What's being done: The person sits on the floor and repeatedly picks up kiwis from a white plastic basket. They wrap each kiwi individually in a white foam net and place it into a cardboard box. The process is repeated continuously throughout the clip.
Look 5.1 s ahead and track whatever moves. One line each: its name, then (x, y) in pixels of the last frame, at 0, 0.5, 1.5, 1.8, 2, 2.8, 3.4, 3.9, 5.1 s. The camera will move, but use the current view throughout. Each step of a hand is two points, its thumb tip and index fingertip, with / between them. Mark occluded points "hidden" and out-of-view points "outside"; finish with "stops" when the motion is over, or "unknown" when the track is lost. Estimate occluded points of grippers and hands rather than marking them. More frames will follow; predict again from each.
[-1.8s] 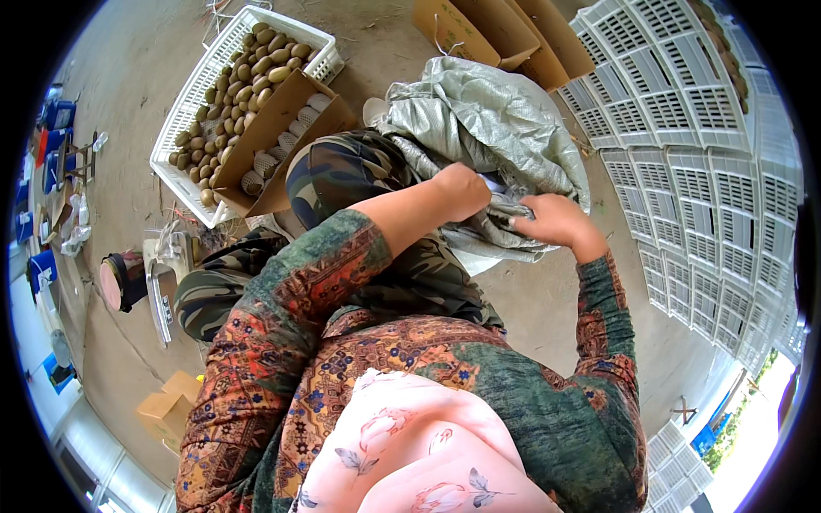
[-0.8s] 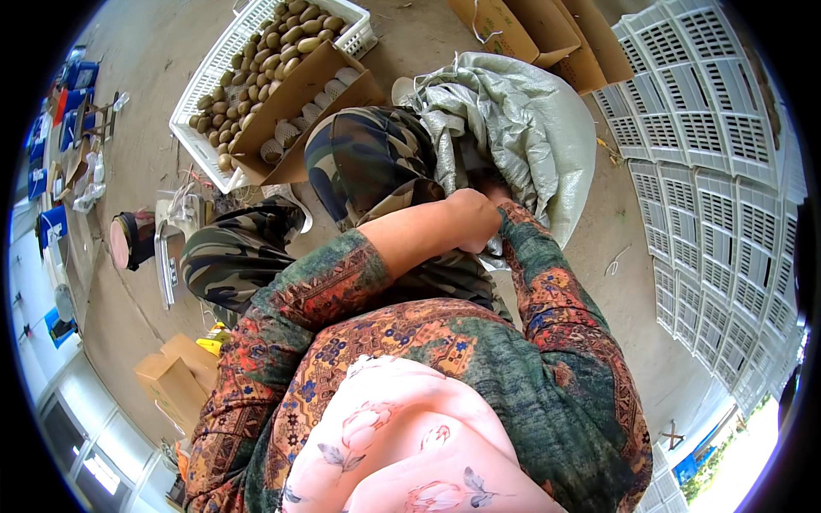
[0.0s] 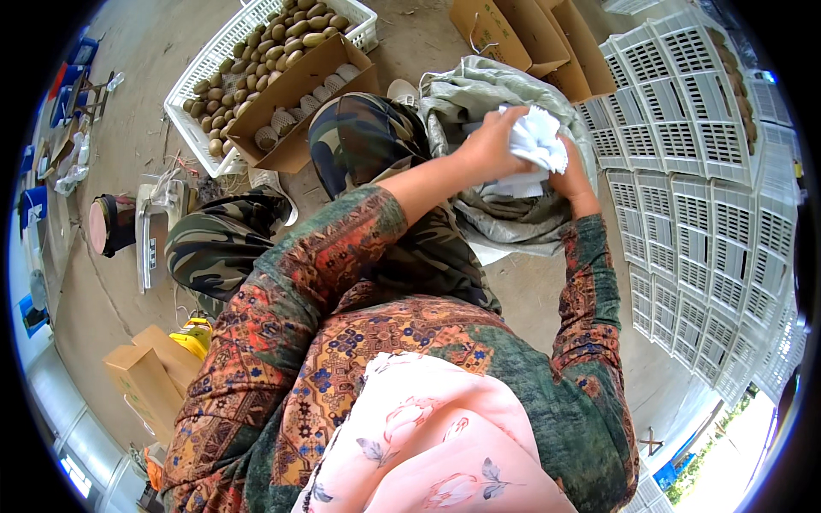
bunch of white foam nets: (529, 151) (334, 20) (232, 94) stops
brown kiwi: hidden hidden (226, 97) (219, 82) (215, 106) (234, 127) (218, 136) (217, 141) (220, 131)
white foam net: hidden hidden (231, 142) (213, 132) (215, 129) (221, 128) (207, 134) (205, 135) (213, 128)
left hand: (535, 172)/(518, 109) (358, 24)/(343, 4) (230, 151)/(226, 136) (216, 132)/(230, 130) (216, 135)/(230, 135) (215, 123)/(227, 115) (212, 127)/(217, 122) (210, 129)/(215, 123) (210, 138)/(220, 117)
right hand: (535, 150)/(531, 131) (363, 21)/(350, 11) (222, 103)/(235, 91) (217, 90)/(222, 80) (219, 110)/(210, 101) (240, 131)/(229, 120) (220, 145)/(215, 130) (219, 148)/(214, 133) (220, 138)/(220, 130)

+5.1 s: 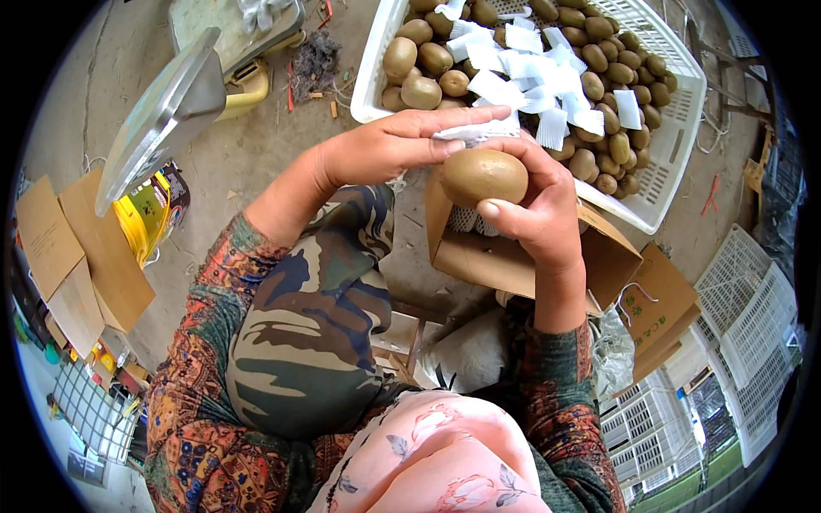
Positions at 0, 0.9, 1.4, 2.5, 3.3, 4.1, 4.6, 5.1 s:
brown kiwi: (484, 178) (545, 160) (511, 251) (503, 226) hidden hidden hidden hidden
white foam net: (477, 131) (542, 157) (511, 251) (503, 226) hidden hidden hidden hidden
brown kiwi: hidden hidden hidden hidden hidden (507, 97) (459, 139) (476, 122)
white foam net: hidden hidden hidden hidden (438, 81) (425, 87) (448, 100) (440, 97)
left hand: (456, 143)/(498, 110) (525, 195)/(566, 126) (499, 253)/(562, 200) (473, 108)/(481, 98) (444, 99)/(450, 82) (424, 89)/(425, 90) (434, 111)/(444, 90) (438, 85)/(468, 85)
right hand: (476, 208)/(481, 153) (544, 179)/(563, 139) (529, 237)/(504, 227) (492, 235)/(511, 221) (459, 94)/(453, 86) (496, 116)/(507, 83) (460, 166)/(466, 115) (475, 155)/(474, 99)

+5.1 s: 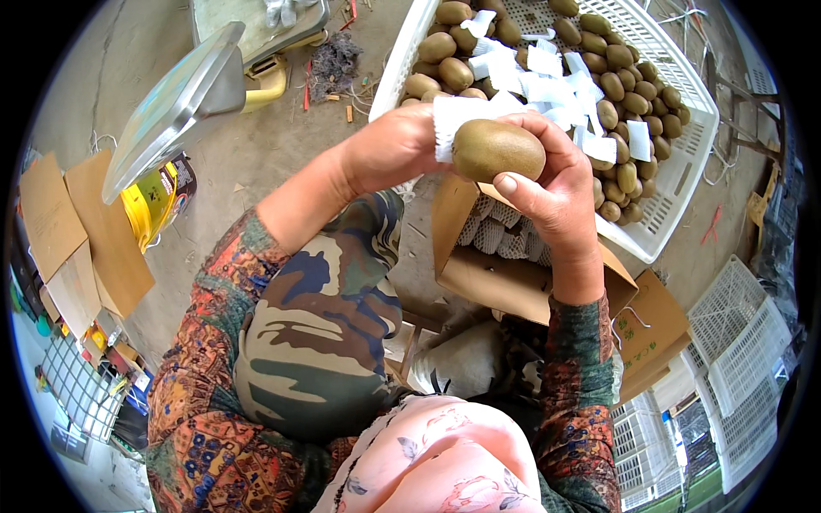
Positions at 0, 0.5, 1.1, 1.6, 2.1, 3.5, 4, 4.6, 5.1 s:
brown kiwi: (498, 151) (542, 141) (531, 227) hidden hidden hidden hidden hidden hidden
white foam net: (464, 121) (540, 138) (531, 227) hidden hidden hidden hidden hidden hidden
brown kiwi: hidden hidden hidden hidden (526, 76) (482, 158) (544, 123) (559, 251) hidden
white foam net: hidden hidden hidden (504, 128) (449, 101) (475, 125) (532, 110) (559, 251) hidden
left hand: (463, 107)/(490, 109) (538, 186)/(554, 86) (467, 111)/(475, 101) (482, 131)/(502, 114) (454, 101)/(454, 97) (467, 99)/(495, 99) (517, 144)/(517, 102) (462, 108)/(468, 95) (475, 121)/(486, 94)
right hand: (494, 184)/(497, 126) (546, 177)/(578, 130) (522, 213)/(539, 203) (496, 83)/(505, 83) (532, 68)/(509, 65) (483, 182)/(492, 134) (525, 136)/(564, 112) (538, 261)/(557, 239) (507, 131)/(511, 104)

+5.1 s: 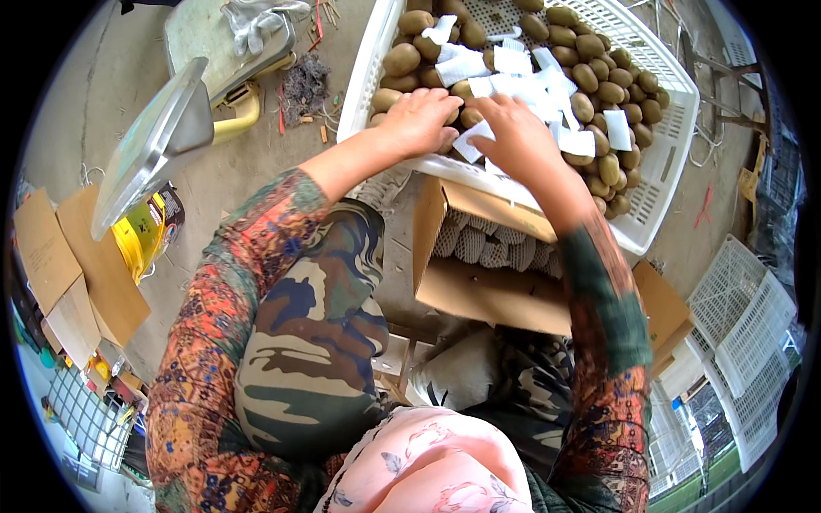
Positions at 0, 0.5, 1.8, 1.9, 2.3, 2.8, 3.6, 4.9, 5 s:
bunch of white foam nets: (526, 87) (542, 89) (555, 86) stops
brown kiwi: hidden (448, 99) (575, 202) (557, 205) (547, 215) (550, 229) (588, 237) (539, 246) hidden
white foam net: hidden hidden (554, 152) (543, 155) (530, 166) (536, 181) (579, 217) (539, 246) hidden
white foam net: hidden hidden hidden hidden hidden hidden hidden (532, 143) (505, 143)
left hand: (448, 131)/(457, 103) (447, 86)/(454, 90) (538, 148)/(537, 135) (531, 152)/(530, 140) (522, 166)/(518, 153) (528, 181)/(527, 171) (556, 232)/(553, 222) (523, 152)/(521, 136) (500, 139)/(497, 134)
right hand: (479, 138)/(481, 111) (541, 95)/(546, 79) (563, 226)/(587, 185) (548, 229)/(574, 186) (535, 238)/(564, 200) (548, 251)/(562, 203) (573, 242)/(605, 221) (532, 228)/(540, 215) (518, 264)/(532, 262)

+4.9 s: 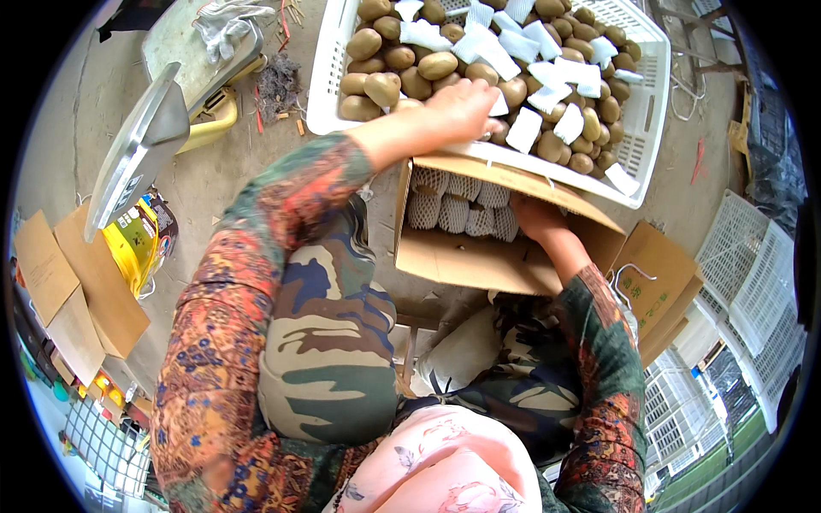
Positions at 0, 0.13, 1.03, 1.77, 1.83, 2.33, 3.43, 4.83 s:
brown kiwi: hidden hidden (457, 75) (434, 85) (441, 84) (448, 56) hidden hidden
white foam net: (495, 103) (468, 108) (402, 83) (396, 88) (407, 84) (446, 54) hidden hidden
left hand: (488, 112)/(483, 98) (463, 105)/(460, 101) (393, 80)/(398, 79) (429, 105)/(442, 78) (411, 81)/(428, 74) (462, 93)/(423, 10) (383, 121)/(385, 109) (361, 85)/(365, 79)
right hand: (513, 190)/(520, 176) (500, 224)/(516, 221) (449, 90)/(459, 59) (435, 103)/(441, 67) (434, 98)/(447, 67) (462, 90)/(496, 45) (498, 111)/(504, 91) (404, 88)/(421, 76)

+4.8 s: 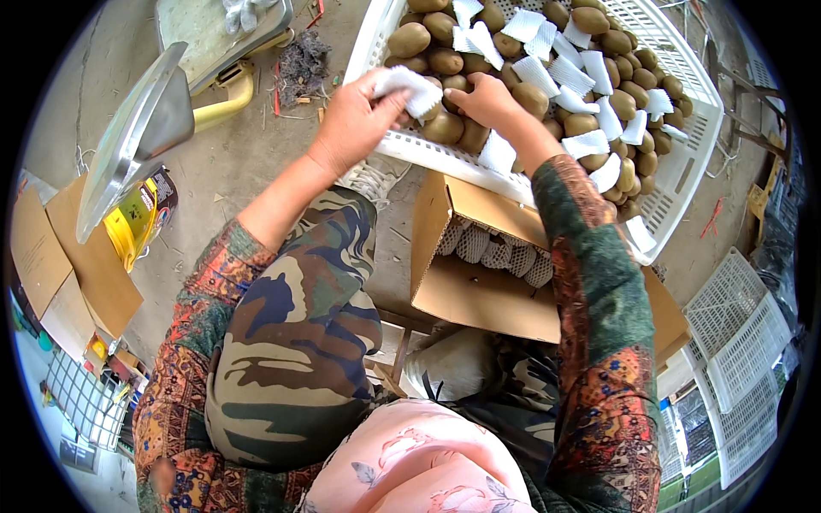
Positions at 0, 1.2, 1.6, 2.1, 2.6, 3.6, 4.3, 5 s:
brown kiwi: (457, 97) (492, 130) (445, 147) (453, 147) (511, 127) (554, 283) hidden hidden
white foam net: (408, 90) (403, 90) (409, 91) (422, 109) (502, 107) (554, 283) hidden hidden
white foam net: (498, 153) (498, 153) (498, 153) (498, 153) (498, 153) (498, 153) (424, 121) (373, 83)
left hand: (408, 93)/(413, 85) (404, 92)/(412, 86) (411, 95)/(422, 88) (397, 93)/(452, 103) (483, 146)/(469, 98) (402, 117)/(405, 106) (415, 90)/(418, 79) (359, 79)/(361, 65)
right hand: (447, 94)/(467, 83) (482, 159)/(501, 109) (440, 175)/(456, 118) (452, 173)/(460, 112) (489, 138)/(536, 112) (539, 280)/(555, 273) (441, 111)/(445, 115) (528, 100)/(533, 75)

